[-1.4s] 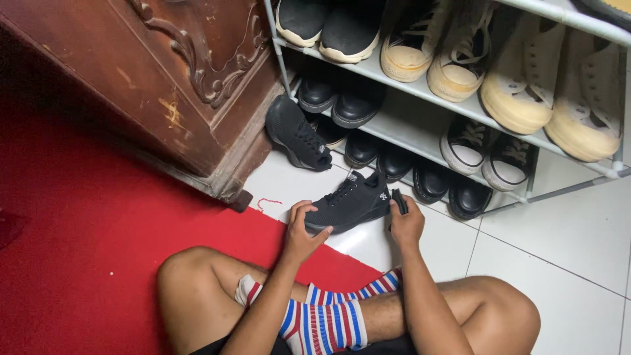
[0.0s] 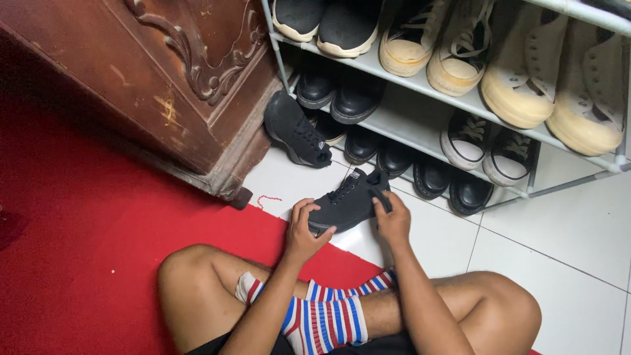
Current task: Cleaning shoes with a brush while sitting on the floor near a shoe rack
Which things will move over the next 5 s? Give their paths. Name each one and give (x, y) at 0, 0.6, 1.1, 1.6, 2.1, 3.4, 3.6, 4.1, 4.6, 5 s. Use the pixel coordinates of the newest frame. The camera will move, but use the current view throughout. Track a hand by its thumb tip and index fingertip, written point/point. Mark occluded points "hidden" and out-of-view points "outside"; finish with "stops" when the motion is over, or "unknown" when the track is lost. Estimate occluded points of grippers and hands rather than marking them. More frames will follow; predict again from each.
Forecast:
small black shoe brush: (382, 200) (377, 200) (347, 222) (390, 199) (367, 209) (389, 200) (366, 214) (394, 199) (382, 203) (389, 199)
left hand: (335, 230)/(319, 211) (332, 228)/(317, 210) (329, 225)/(314, 209) (323, 218)/(309, 207) (322, 217)/(308, 207) (326, 221)/(312, 208) (325, 220)/(311, 208) (324, 219)/(310, 208) (327, 224)/(315, 209) (326, 226)/(315, 209)
right hand: (373, 200)/(380, 193) (371, 201)/(374, 195) (339, 225)/(338, 217) (384, 201)/(386, 198) (359, 209)/(364, 203) (385, 201)/(386, 199) (359, 214)/(362, 209) (388, 199)/(389, 198) (376, 202)/(379, 198) (383, 201)/(385, 197)

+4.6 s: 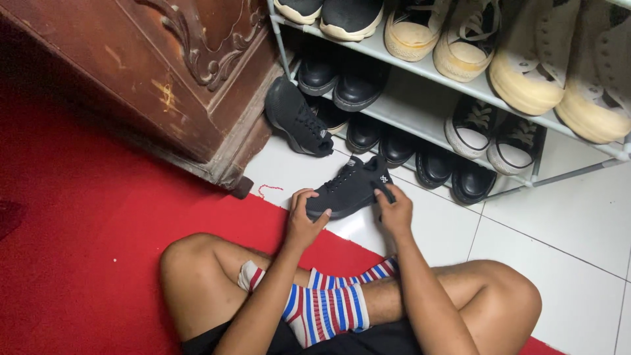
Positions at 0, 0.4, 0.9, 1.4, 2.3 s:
small black shoe brush: (385, 191) (391, 188) (394, 183) (380, 196) (397, 185)
left hand: (329, 212)/(317, 197) (328, 214)/(317, 197) (332, 220)/(321, 203) (331, 218)/(319, 203) (337, 226)/(326, 207)
right hand: (378, 191)/(381, 187) (385, 189)/(387, 186) (386, 184)/(389, 179) (372, 195)/(375, 190) (392, 185)/(396, 178)

